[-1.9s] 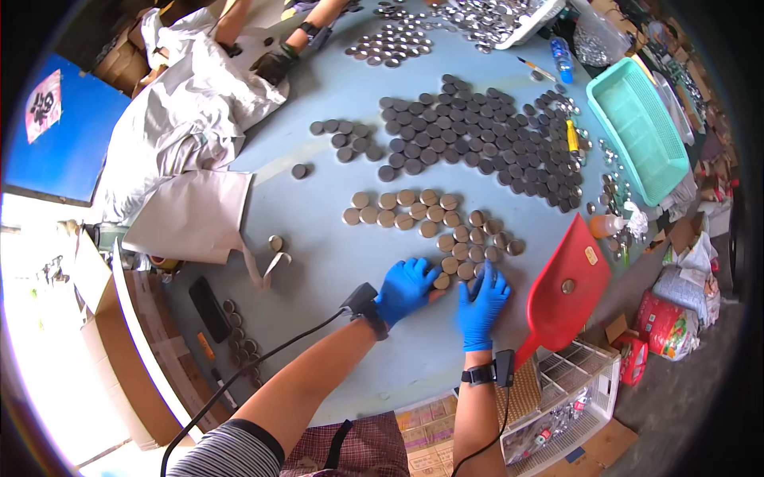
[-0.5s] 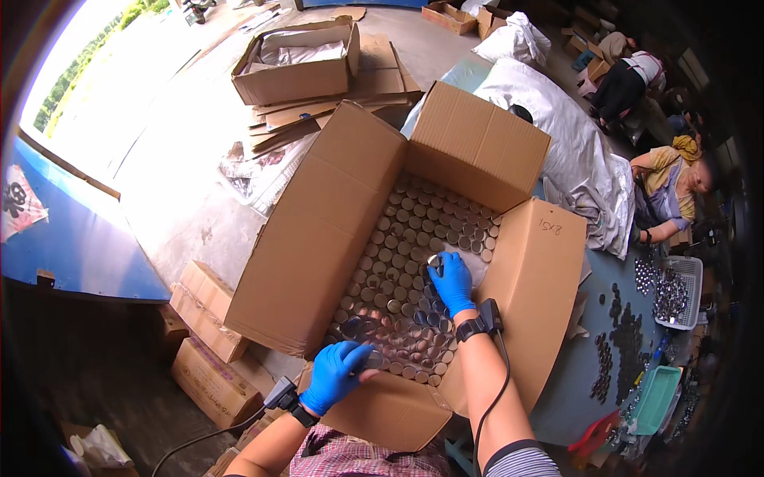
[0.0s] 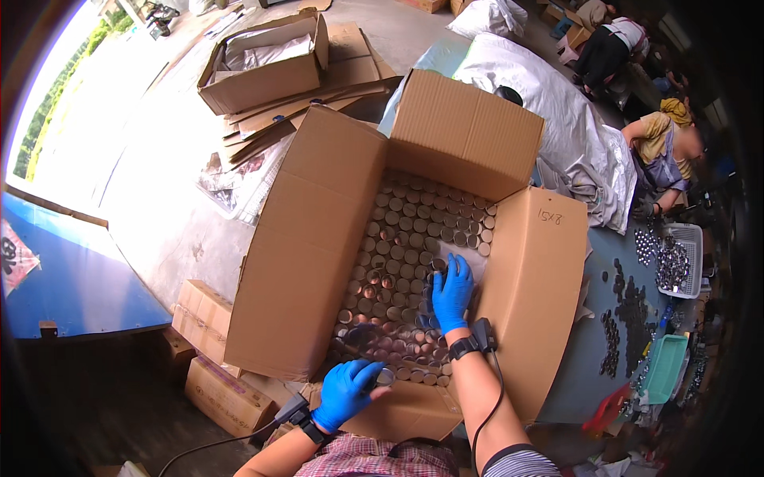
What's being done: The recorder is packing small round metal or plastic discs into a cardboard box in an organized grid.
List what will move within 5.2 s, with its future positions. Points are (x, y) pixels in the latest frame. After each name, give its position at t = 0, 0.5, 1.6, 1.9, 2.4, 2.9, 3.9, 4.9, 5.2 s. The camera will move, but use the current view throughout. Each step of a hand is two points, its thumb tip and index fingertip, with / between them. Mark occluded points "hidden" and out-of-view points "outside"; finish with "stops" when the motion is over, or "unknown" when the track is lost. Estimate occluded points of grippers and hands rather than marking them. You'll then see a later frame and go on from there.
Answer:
stack of silver discs: (383, 377) (390, 368) (452, 254) (450, 253) hidden hidden hidden hidden hidden
handful of silver discs: hidden hidden hidden hidden hidden hidden (591, 365) (582, 364) (585, 350)
handful of silver discs: hidden hidden hidden hidden hidden hidden (598, 312) (594, 380) (563, 434)
left hand: (390, 392)/(380, 368) (398, 382)/(390, 357) (438, 285)/(451, 259) (438, 285)/(449, 257) (437, 283)/(444, 254) (457, 312)/(465, 281) (594, 333)/(604, 318) (596, 386)/(594, 374) (558, 442)/(572, 423)
right hand: (430, 277)/(446, 256) (420, 287)/(443, 264) (445, 284)/(462, 260) (437, 287)/(458, 257) (438, 281)/(454, 252) (559, 338)/(567, 315) (589, 358)/(594, 364) (582, 364)/(583, 361) (587, 350)/(584, 343)

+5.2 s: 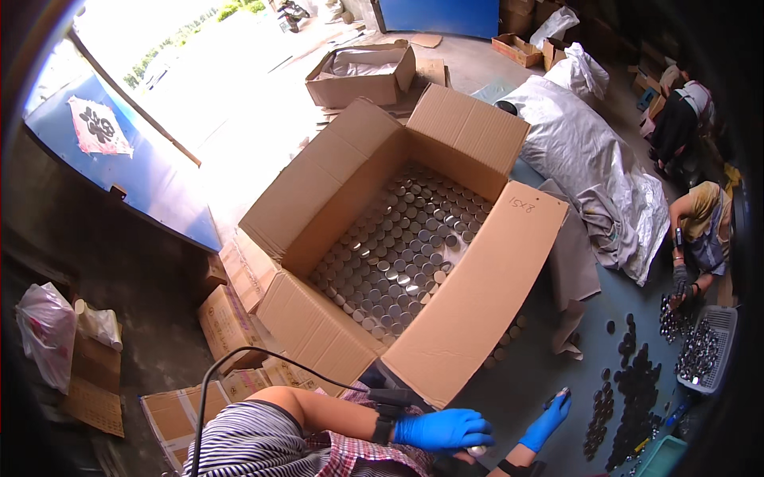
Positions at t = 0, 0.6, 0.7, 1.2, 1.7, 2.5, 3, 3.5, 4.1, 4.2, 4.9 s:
handful of silver discs: (561, 395) (439, 244) (461, 244) (457, 242) (454, 240) (449, 245) (449, 247) (451, 242) (458, 244) (459, 245) (452, 239)
handful of silver discs: (476, 450) hidden hidden hidden hidden (318, 282) (318, 281) (318, 279) (318, 280) (318, 280) (333, 264)
left hand: (468, 461)/(494, 442) (355, 303)/(354, 284) (356, 306)/(356, 288) (354, 304)/(356, 287) (355, 304)/(354, 285) (316, 289)/(325, 273) (317, 289)/(325, 272) (314, 286)/(326, 271) (314, 289)/(325, 272) (314, 290)/(325, 273) (326, 276)/(338, 261)
right hand: (562, 394)/(564, 387) (443, 256)/(451, 253) (463, 264)/(467, 259) (461, 261)/(464, 256) (456, 261)/(459, 253) (452, 267)/(461, 258) (453, 270)/(460, 258) (452, 259)/(461, 253) (452, 273)/(465, 260) (450, 277)/(465, 262) (332, 265)/(337, 267)

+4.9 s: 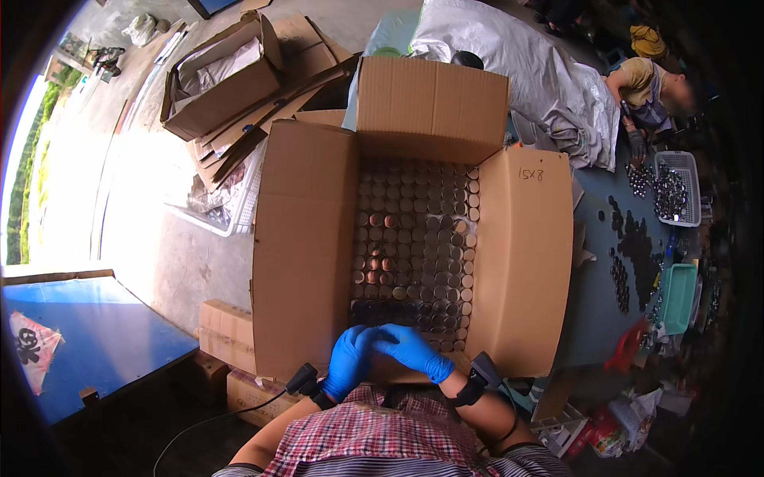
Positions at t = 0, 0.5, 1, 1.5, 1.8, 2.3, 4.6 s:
handful of silver discs: (372, 337) (473, 225) (479, 211) (478, 222) hidden hidden hidden
left hand: (376, 353)/(378, 334) (374, 369)/(384, 350) (378, 368)/(388, 347) (377, 370)/(389, 351) (378, 373)/(388, 358) (378, 373)/(387, 357) (379, 360)/(386, 342)
right hand: (374, 340)/(373, 333) (469, 237)/(473, 228) (477, 219)/(477, 215) (474, 239)/(477, 222) (477, 237)/(479, 221) (462, 263)/(473, 243) (477, 230)/(477, 232)

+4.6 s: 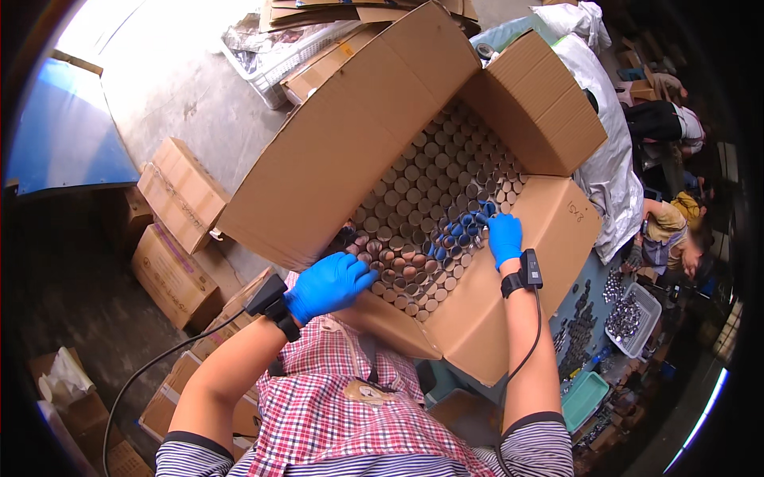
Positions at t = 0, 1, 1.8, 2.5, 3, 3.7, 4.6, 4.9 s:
left hand: (353, 287)/(375, 272) (477, 216)/(483, 211) (479, 218)/(491, 210) (479, 216)/(490, 221) (467, 237)/(478, 244) (458, 235)/(465, 239) (461, 238)/(472, 242) (461, 238)/(472, 239)
right hand: (492, 225)/(490, 227) (444, 247)/(459, 235) (457, 229)/(466, 237) (463, 224)/(469, 230) (453, 245)/(459, 249) (428, 242)/(456, 246) (437, 243)/(470, 246) (432, 248)/(468, 248)

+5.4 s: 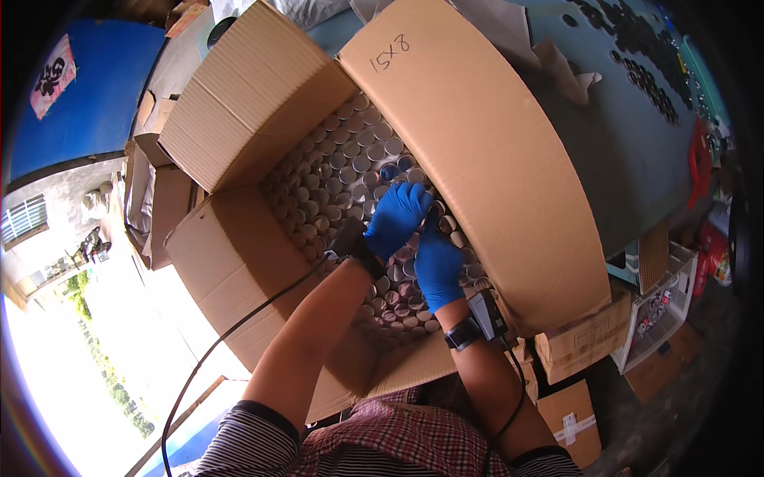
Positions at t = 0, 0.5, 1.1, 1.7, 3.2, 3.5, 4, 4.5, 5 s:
left hand: (422, 206)/(422, 197) (418, 205)/(425, 193) (420, 205)/(431, 193) (421, 207)/(429, 194) (413, 210)/(425, 194) (415, 212)/(426, 195) (405, 194)/(414, 173) (415, 196)/(417, 190) (422, 202)/(424, 191)

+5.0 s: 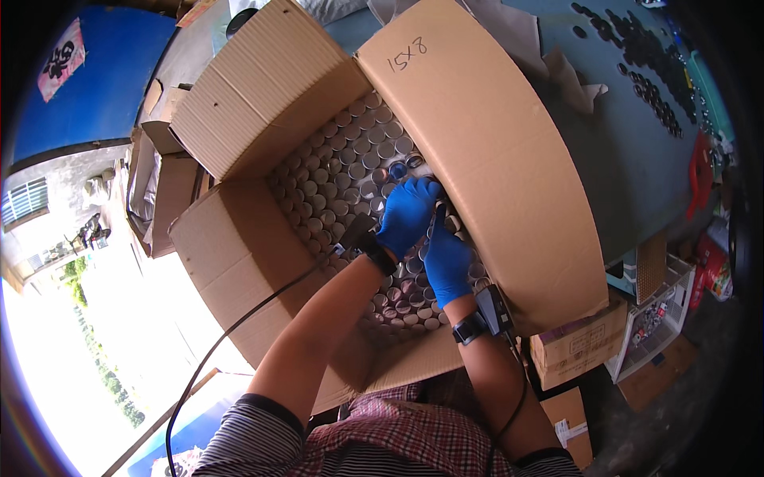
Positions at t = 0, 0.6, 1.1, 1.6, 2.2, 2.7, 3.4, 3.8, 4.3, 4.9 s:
left hand: (428, 202)/(431, 191) (410, 201)/(410, 188) (428, 203)/(434, 194) (427, 206)/(436, 196) (418, 198)/(419, 184) (422, 202)/(430, 191) (413, 205)/(414, 190) (402, 267)/(401, 256) (411, 356)/(408, 347) (408, 350)/(402, 342)
right hand: (433, 234)/(442, 203) (441, 240)/(444, 203) (439, 238)/(443, 204) (437, 235)/(444, 206) (439, 237)/(444, 204) (437, 235)/(443, 205) (438, 237)/(445, 202) (438, 238)/(440, 206) (416, 229)/(423, 194) (395, 189)/(407, 150)

